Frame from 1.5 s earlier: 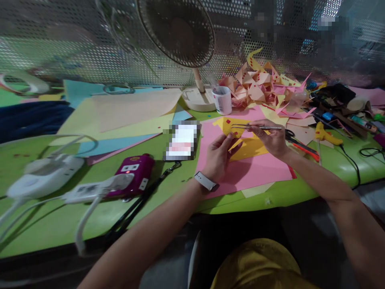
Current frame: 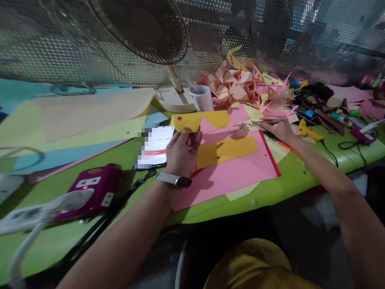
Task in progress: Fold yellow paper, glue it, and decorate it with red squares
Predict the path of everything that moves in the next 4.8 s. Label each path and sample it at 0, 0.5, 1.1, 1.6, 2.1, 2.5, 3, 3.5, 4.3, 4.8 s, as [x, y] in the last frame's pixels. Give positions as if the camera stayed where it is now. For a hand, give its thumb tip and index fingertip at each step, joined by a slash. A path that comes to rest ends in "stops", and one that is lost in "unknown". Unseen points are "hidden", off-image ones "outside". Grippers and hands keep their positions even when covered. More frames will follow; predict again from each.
yellow folded paper cutout: [202, 120] [205, 121] [207, 122] [206, 122] [218, 130] [218, 132] [219, 130] stops
metal tweezers: [265, 122] [258, 123] [257, 122] [266, 116] [249, 117] [238, 121] [242, 122] [237, 126] [238, 130] [232, 148]
small red paper square: hidden hidden hidden hidden [219, 128] [209, 128] [212, 126] [209, 127] [206, 136] hidden
left hand: [189, 127]/[186, 129] [191, 129]/[190, 128] [194, 129]/[192, 129] [199, 129]/[195, 129] [209, 130]/[206, 138] [214, 134]/[213, 136] [214, 133]/[209, 137] [215, 136]/[211, 138] [214, 134]/[215, 138] [214, 135]/[215, 139]
right hand: [258, 125]/[260, 122] [255, 126]/[253, 123] [253, 125]/[252, 124] [260, 115]/[261, 118] [238, 111]/[242, 111] [228, 115]/[233, 116] [233, 116]/[238, 117] [230, 120]/[235, 121] [224, 126]/[229, 128] [210, 154]/[214, 151]

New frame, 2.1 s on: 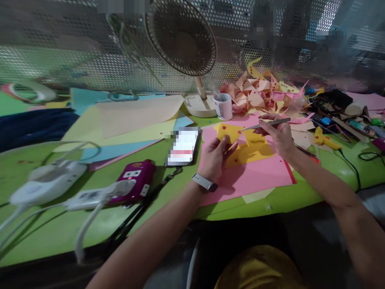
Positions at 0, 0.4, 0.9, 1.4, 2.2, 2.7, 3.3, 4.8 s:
metal tweezers: [268, 124] [257, 127] [260, 128] [255, 131] [257, 135] [251, 152] [253, 148] [261, 132]
small red paper square: [239, 132] [230, 133] [233, 131] [231, 132] [229, 140] hidden hidden [230, 137]
left hand: [230, 134]/[226, 141] [234, 138]/[233, 140] [234, 137]/[229, 141] [235, 140]/[231, 142] [235, 138]/[234, 141] [235, 139]/[234, 143] [235, 139]/[234, 142] [234, 138]/[233, 138]
right hand: [258, 118]/[260, 118] [249, 122]/[252, 122] [253, 122]/[256, 123] [250, 126]/[253, 127] [246, 132]/[249, 133] [231, 156]/[235, 154] [237, 148]/[235, 149] [256, 128]/[259, 129]

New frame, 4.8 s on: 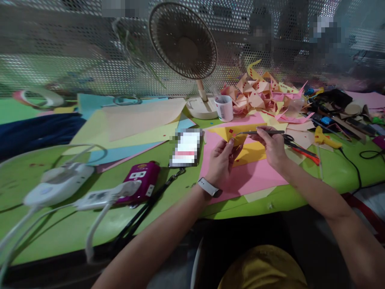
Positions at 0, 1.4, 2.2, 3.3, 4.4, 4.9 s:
yellow folded paper cutout: [241, 132] [241, 134] [242, 134] [240, 134] [243, 144] [248, 146]
metal tweezers: [261, 132] [262, 133] [262, 132] [262, 134] [255, 137] [286, 124]
small red paper square: [232, 137] [233, 137] [234, 137] [233, 138] [237, 144] [236, 143]
right hand: [256, 128]/[259, 129] [256, 126]/[258, 129] [257, 127]/[261, 127] [257, 127]/[258, 129] [247, 138]/[240, 136] [276, 113]/[271, 111]

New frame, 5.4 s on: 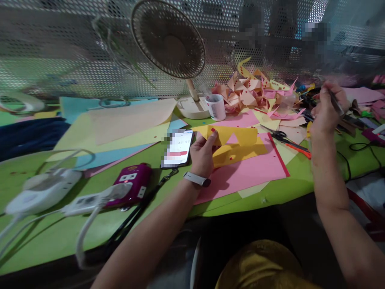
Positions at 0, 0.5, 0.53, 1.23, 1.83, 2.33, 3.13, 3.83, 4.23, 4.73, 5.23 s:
yellow folded paper cutout: [229, 134] [222, 130] [223, 130] [227, 133] [229, 133] [229, 133] [229, 133] [229, 133] [229, 133] [226, 134] [219, 128]
metal tweezers: [334, 100] [368, 100] [370, 101] [294, 114] [285, 132] [321, 115] [306, 126] [295, 117] [274, 133] [262, 157] [262, 157]
red paper strip: hidden hidden hidden hidden [194, 186] [191, 188] [203, 179] stops
left hand: [218, 132]/[215, 138] [213, 130]/[210, 133] [213, 130]/[210, 133] [219, 136]/[213, 135] [248, 149]/[248, 141] [241, 163]/[239, 171] [282, 162]/[272, 147] [237, 168]/[243, 162] [208, 141]/[205, 145] [209, 141]/[206, 138] [208, 136]/[206, 143]
right hand: [323, 88]/[324, 86] [365, 105]/[369, 98] [365, 106]/[370, 100] [274, 118]/[271, 117] [256, 135]/[255, 141] [297, 108]/[290, 123] [272, 115]/[267, 126] [286, 105]/[280, 114] [262, 132]/[258, 132] [257, 141]/[244, 140] [225, 122]/[224, 124]

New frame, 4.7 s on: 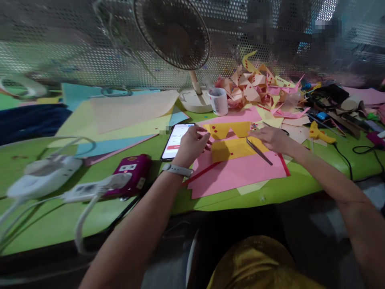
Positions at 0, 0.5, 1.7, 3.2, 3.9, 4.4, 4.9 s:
yellow folded paper cutout: [228, 129] [221, 122] [214, 106] [215, 112] [217, 114] [217, 115] [219, 117]
yellow hot glue gun: [320, 134] [320, 134] [320, 134] [320, 134] [316, 131] [337, 96] [278, 103]
red paper strip: [283, 162] [283, 162] [283, 162] [273, 149] [296, 149] stops
small red paper square: [215, 131] [213, 122] [193, 112] [195, 116] [198, 116] stops
left hand: [210, 136]/[207, 132] [209, 130]/[207, 137] [202, 121]/[195, 126] [199, 126]/[192, 124] [203, 125]/[196, 125] [206, 124]/[198, 126] [211, 127]/[204, 129]
right hand: [258, 138]/[246, 136] [227, 117]/[226, 119] [284, 129]/[282, 130] [263, 155]/[265, 152] [317, 138]/[318, 131] [334, 111]/[341, 97] [271, 113]/[272, 108]

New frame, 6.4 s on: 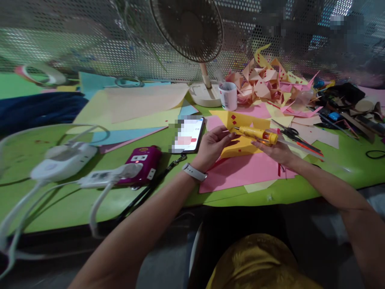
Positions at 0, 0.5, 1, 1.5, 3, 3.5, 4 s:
yellow folded paper cutout: [245, 123] [246, 123] [246, 123] [246, 122] [240, 120] [241, 120] [238, 119]
yellow hot glue gun: [257, 135] [258, 135] [258, 135] [257, 136] [337, 105] [330, 129] [330, 132]
small red paper square: [234, 122] [234, 122] [234, 122] [234, 122] [228, 119] [229, 119] [225, 117]
left hand: [237, 135]/[234, 130] [238, 135]/[234, 129] [238, 136]/[234, 130] [237, 135]/[234, 130] [233, 129]/[227, 127] [234, 130]/[225, 128] [231, 129]/[224, 126]
right hand: [251, 143]/[250, 137] [251, 143]/[252, 138] [252, 143]/[254, 139] [251, 143]/[257, 142] [324, 116]/[330, 104] [325, 139]/[329, 130] [303, 148]/[309, 149]

